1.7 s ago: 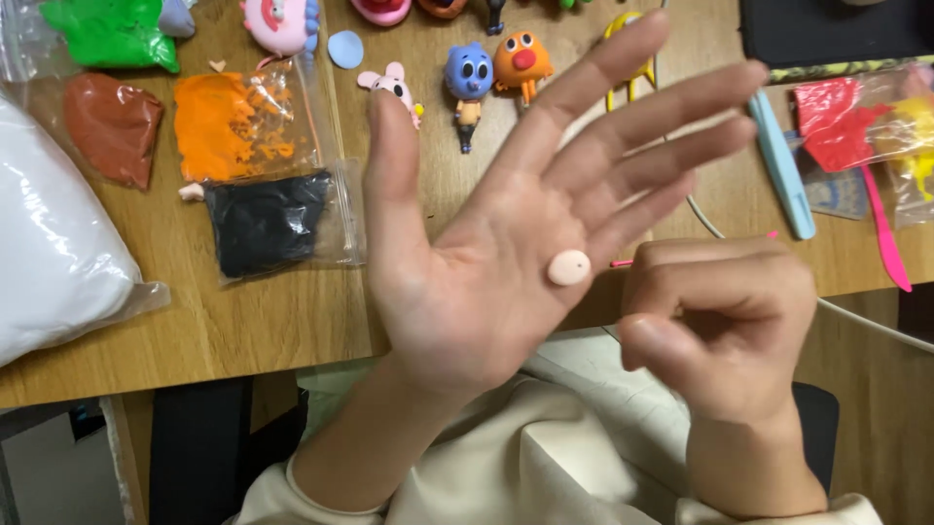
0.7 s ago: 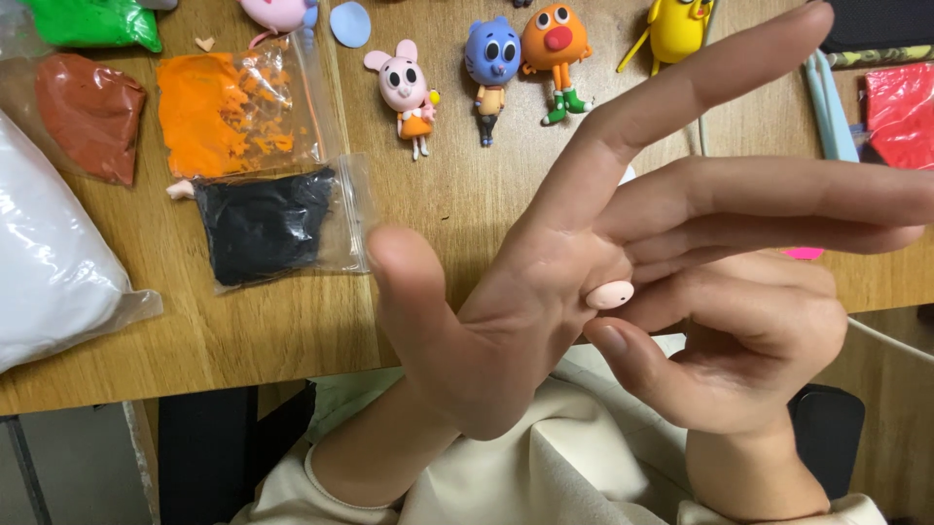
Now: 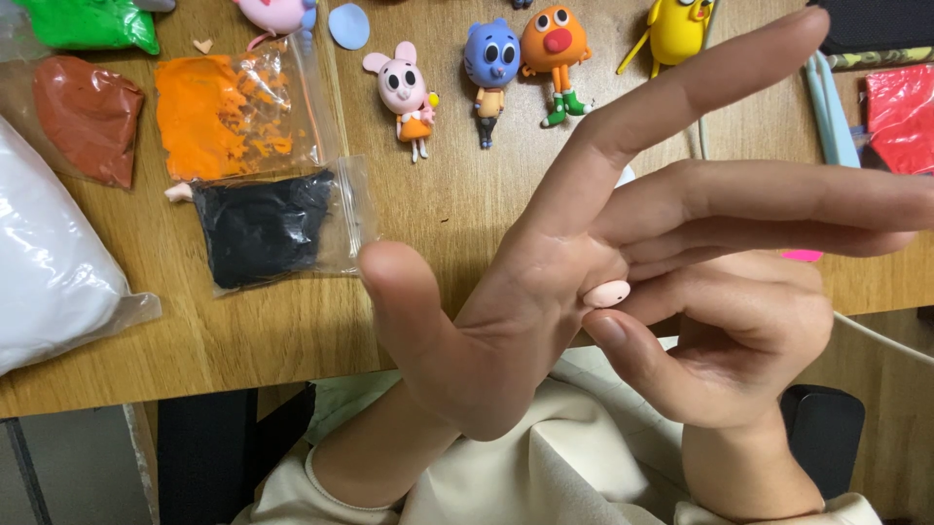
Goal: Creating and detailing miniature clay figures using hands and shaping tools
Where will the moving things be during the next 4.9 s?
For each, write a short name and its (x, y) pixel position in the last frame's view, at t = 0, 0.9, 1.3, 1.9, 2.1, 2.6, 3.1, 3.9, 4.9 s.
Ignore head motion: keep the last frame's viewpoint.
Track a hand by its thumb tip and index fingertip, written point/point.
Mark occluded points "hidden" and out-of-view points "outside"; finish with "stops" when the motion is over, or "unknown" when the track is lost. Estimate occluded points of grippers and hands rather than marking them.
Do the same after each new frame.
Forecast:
small peach clay face: (606, 293) (605, 285) (603, 272) (566, 257) (561, 269) (587, 324) (585, 323) (594, 327) (670, 288)
left hand: (409, 92)/(513, 55) (373, 99)/outside (361, 124)/(669, 3) (331, 124)/outside (351, 108)/(617, 3) (388, 143)/(685, 62) (378, 152)/(675, 49) (364, 152)/(695, 28) (669, 308)/(674, 188)
right hand: (597, 308)/(613, 332) (598, 294)/(611, 328) (599, 287)/(611, 320) (615, 285)/(633, 309) (604, 307)/(634, 266) (590, 334)/(600, 305) (610, 351)/(628, 295) (583, 338)/(625, 265) (656, 284)/(705, 239)

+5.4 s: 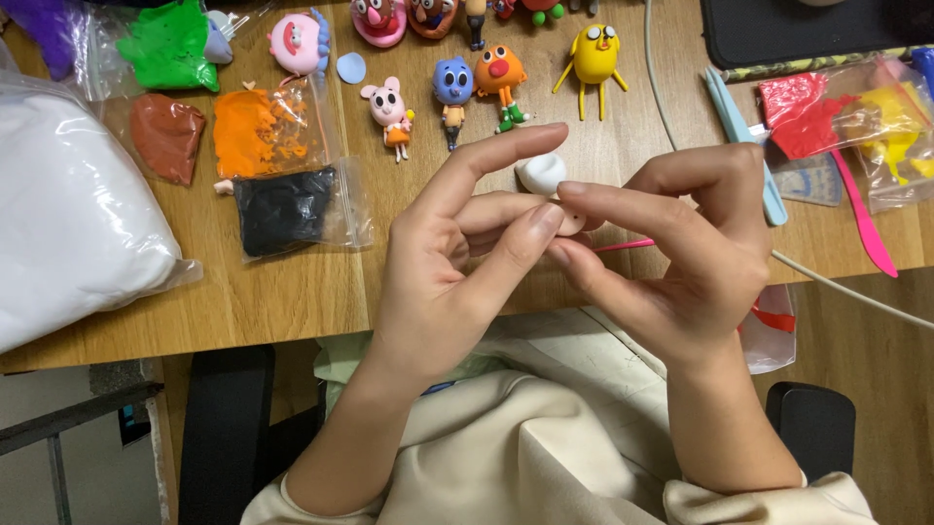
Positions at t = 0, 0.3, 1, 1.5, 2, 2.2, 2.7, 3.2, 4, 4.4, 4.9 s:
small peach clay face: (568, 219) (571, 220) (543, 205) (518, 178) (568, 75) outside outside outside outside outside outside
pink plastic clay knife: (858, 209) (858, 209) (858, 209) (858, 209) (896, 330) (674, 430) outside outside outside (691, 39) (711, 41)
left hand: (553, 216)/(555, 131) (558, 213)/(559, 134) (533, 201)/(559, 178) (544, 214)/(529, 147) (591, 109)/(598, 39) (574, 35)/outside outside outside (508, 30)/outside (503, 49)/outside (519, 17)/outside
right hand: (553, 224)/(580, 183) (556, 217)/(580, 186) (724, 274)/(715, 245) (840, 257)/(858, 228) (897, 374)/(902, 381) (701, 450)/(661, 416) outside outside outside (539, 48)/outside (541, 33)/outside

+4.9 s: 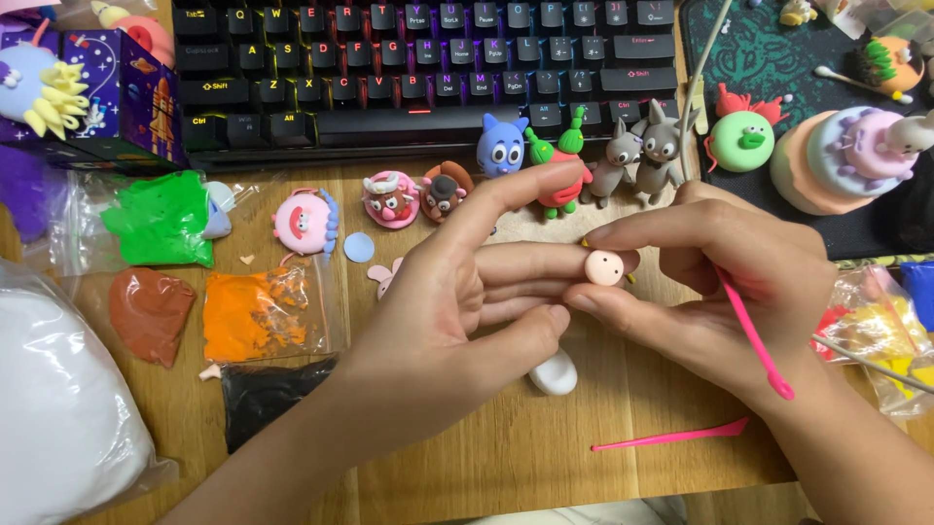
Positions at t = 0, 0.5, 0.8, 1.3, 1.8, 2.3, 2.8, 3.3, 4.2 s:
small peach clay face: (604, 267) (601, 266) (603, 265) (595, 271) (601, 277) (596, 274) (567, 233) (558, 218) (542, 227)
pink plastic clay knife: (749, 327) (743, 339) (759, 335) (754, 325) (761, 322) (767, 325) (868, 278) (773, 269) (731, 240)
left hand: (563, 313)/(579, 170) (577, 285)/(594, 185) (577, 282)/(589, 187) (570, 274)/(583, 178) (581, 283)/(589, 186) (576, 280)/(585, 182) (550, 246)/(576, 182) (553, 240)/(574, 183) (539, 239)/(563, 192)
right hand: (573, 281)/(608, 246) (578, 272)/(604, 237) (584, 272)/(600, 236) (564, 300)/(589, 213) (573, 290)/(589, 242) (569, 297)/(580, 239) (778, 192)/(715, 169) (848, 273)/(755, 274) (794, 211)/(718, 253)

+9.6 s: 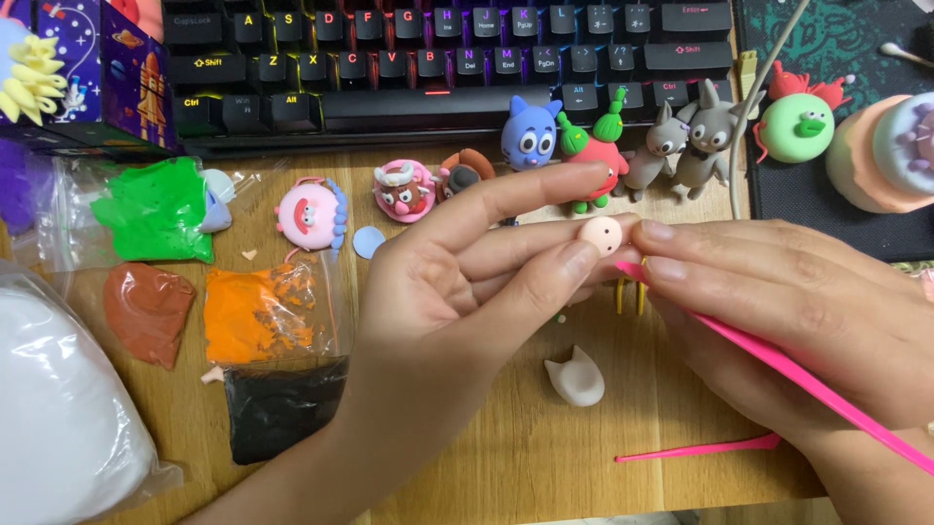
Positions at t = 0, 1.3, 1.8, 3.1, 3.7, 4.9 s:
small peach clay face: (600, 236) (577, 240) (575, 229) (601, 338) (625, 416) (662, 383)
pink plastic clay knife: (781, 365) (802, 335) (864, 314) (758, 382) stops
left hand: (590, 252)/(605, 179) (581, 257)/(584, 184) (515, 227)/(577, 176) (512, 524)/(638, 418) outside/(643, 473) (438, 460)/(446, 421)
right hand: (673, 323)/(643, 269) (698, 266)/(685, 254) (774, 258)/(753, 231) outside outside/(673, 466) (712, 434)/(729, 387)

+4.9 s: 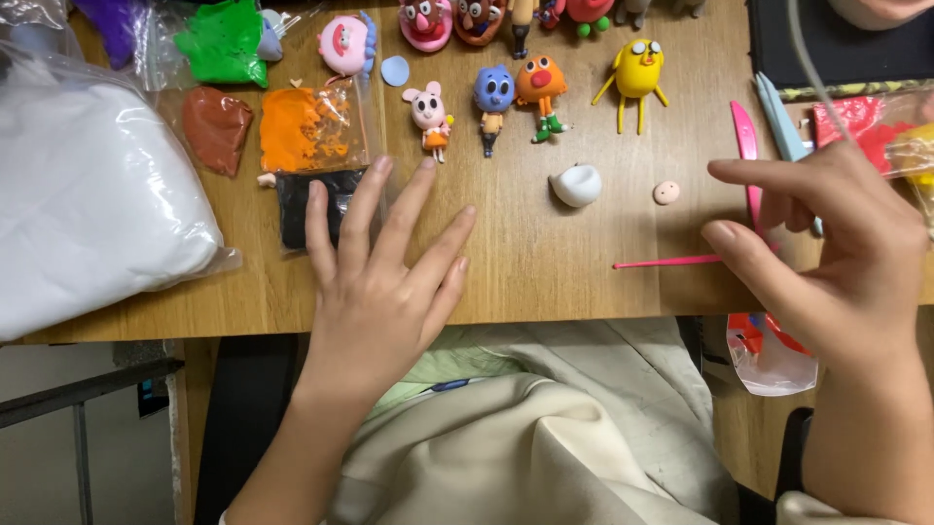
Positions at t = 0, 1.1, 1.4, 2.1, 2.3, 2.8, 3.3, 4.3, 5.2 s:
translucent blue plastic protractor piece: (883, 210) (883, 210) (882, 231) (857, 279) (853, 285) (843, 359) (836, 407) (624, 408) (520, 332)
left hand: (464, 257)/(471, 215) (485, 291)/(465, 230) (484, 296)/(456, 231) (498, 303)/(470, 227) (494, 306)/(463, 224) (476, 304)/(444, 242) (475, 321)/(437, 262) (447, 338)/(418, 266) (433, 243)/(419, 255)
right hand: (711, 215)/(726, 166) (855, 254)/(894, 199) (863, 284)/(882, 246) (820, 312)/(865, 312) (830, 314)/(882, 289) unknown

